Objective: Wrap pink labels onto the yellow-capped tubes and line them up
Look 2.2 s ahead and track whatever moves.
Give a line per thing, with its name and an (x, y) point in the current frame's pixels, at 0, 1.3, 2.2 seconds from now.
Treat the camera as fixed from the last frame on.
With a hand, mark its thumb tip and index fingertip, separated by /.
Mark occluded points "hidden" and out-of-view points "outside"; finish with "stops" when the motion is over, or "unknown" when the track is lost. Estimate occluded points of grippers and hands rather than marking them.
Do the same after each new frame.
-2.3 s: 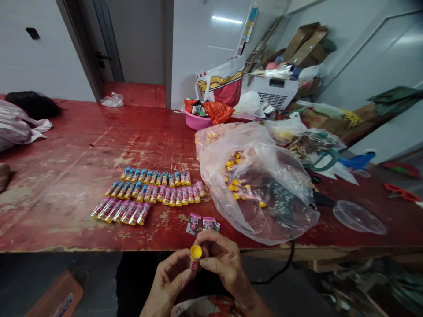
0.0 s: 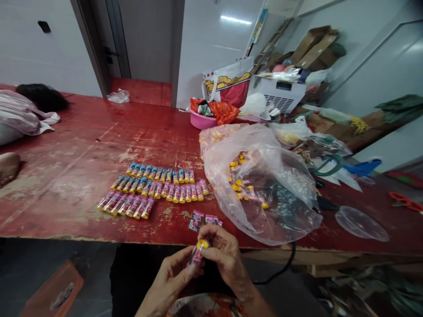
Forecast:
yellow-capped tube with pink label: (198, 254) (188, 247) (159, 220)
left hand: (196, 269)/(202, 250) (189, 257)/(193, 244) (162, 227)/(156, 219)
right hand: (202, 252)/(201, 237) (201, 242)/(198, 233) (184, 237)/(184, 237)

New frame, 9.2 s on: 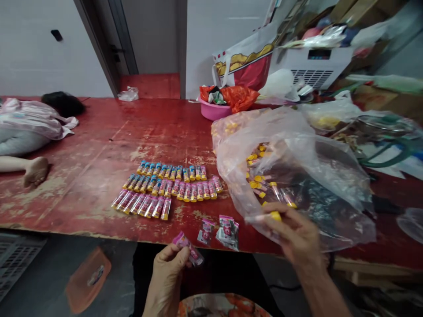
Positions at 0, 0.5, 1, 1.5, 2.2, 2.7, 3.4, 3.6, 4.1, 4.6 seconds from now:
yellow-capped tube: (266, 217) (211, 251) (204, 260) (192, 258) (191, 265) (191, 262) (190, 259) stops
pink label sleeve: (188, 249) (181, 243) (177, 246) (181, 249) (187, 258) (187, 257) stops
left hand: (189, 248)/(186, 248) (181, 241)/(182, 243) (181, 244)/(182, 243) (187, 250)/(191, 245) (195, 274)/(202, 264) (195, 272)/(204, 263) (196, 266)/(200, 254) stops
right hand: (266, 216)/(265, 212) (219, 254)/(217, 249) (210, 267)/(211, 257) (199, 276)/(198, 257) (206, 274)/(199, 275) (206, 272)/(198, 273) (208, 272)/(200, 269) stops

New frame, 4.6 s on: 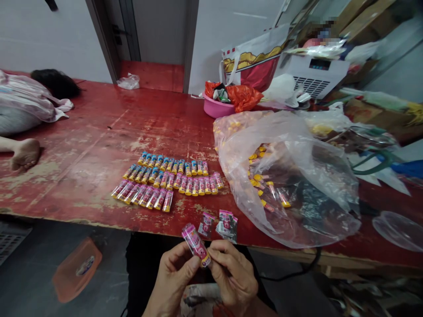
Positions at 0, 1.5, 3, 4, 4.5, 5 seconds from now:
yellow-capped tube: (198, 247) (183, 208) (174, 201) stops
pink label sleeve: (195, 243) (182, 206) (174, 199) stops
left hand: (202, 257)/(204, 244) (179, 239)/(184, 232) (147, 246)/(136, 235) (143, 248)/(132, 238) unknown
right hand: (213, 259)/(207, 257) (191, 214)/(190, 213) (200, 218)/(196, 218) (172, 216)/(169, 213) (261, 178)/(254, 177) (260, 185)/(259, 184)

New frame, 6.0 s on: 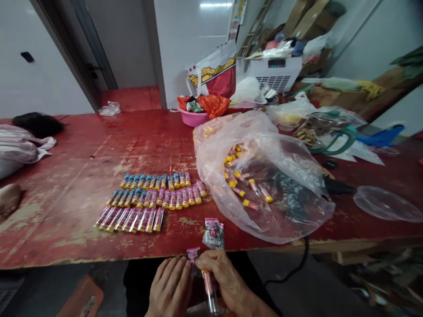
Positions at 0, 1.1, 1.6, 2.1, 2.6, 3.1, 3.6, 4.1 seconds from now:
yellow-capped tube: (210, 290) (193, 287) (191, 280) (190, 272) (183, 264) (180, 272) (181, 271) (182, 269)
pink label sleeve: (193, 257) (169, 262) (168, 260) (169, 262) (178, 259) (177, 266) stops
left hand: (182, 282)/(189, 267) (165, 257)/(167, 257) (164, 255)/(169, 253) (164, 258)/(168, 257) (183, 270)/(186, 263) (180, 274)/(185, 262) (185, 277)/(190, 272) (187, 276)/(191, 272)
right hand: (199, 262)/(206, 273) (206, 292)/(204, 286) (207, 292)/(203, 284) (201, 287)/(200, 280) (186, 285)/(192, 266) (196, 283)/(182, 272) (194, 285)/(182, 274) (197, 282)/(184, 273)

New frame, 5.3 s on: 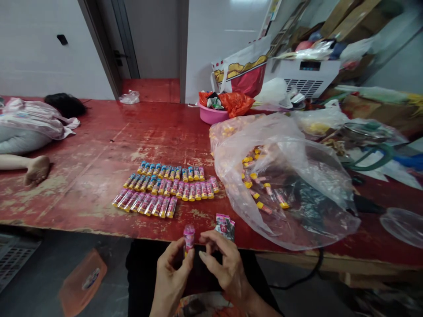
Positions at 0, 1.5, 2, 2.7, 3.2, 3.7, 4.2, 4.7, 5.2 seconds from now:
yellow-capped tube: (189, 240) (176, 211) (176, 211) (175, 213) (177, 219) (172, 245) (171, 251) stops
pink label sleeve: (189, 237) (176, 210) (176, 210) (176, 211) (176, 217) (169, 241) (167, 248) stops
right hand: (202, 253)/(200, 243) (230, 225)/(226, 229) (180, 226)/(178, 200) (179, 222)/(176, 199) (183, 227)/(179, 204) (192, 257)/(179, 250) (193, 260)/(181, 260) stops

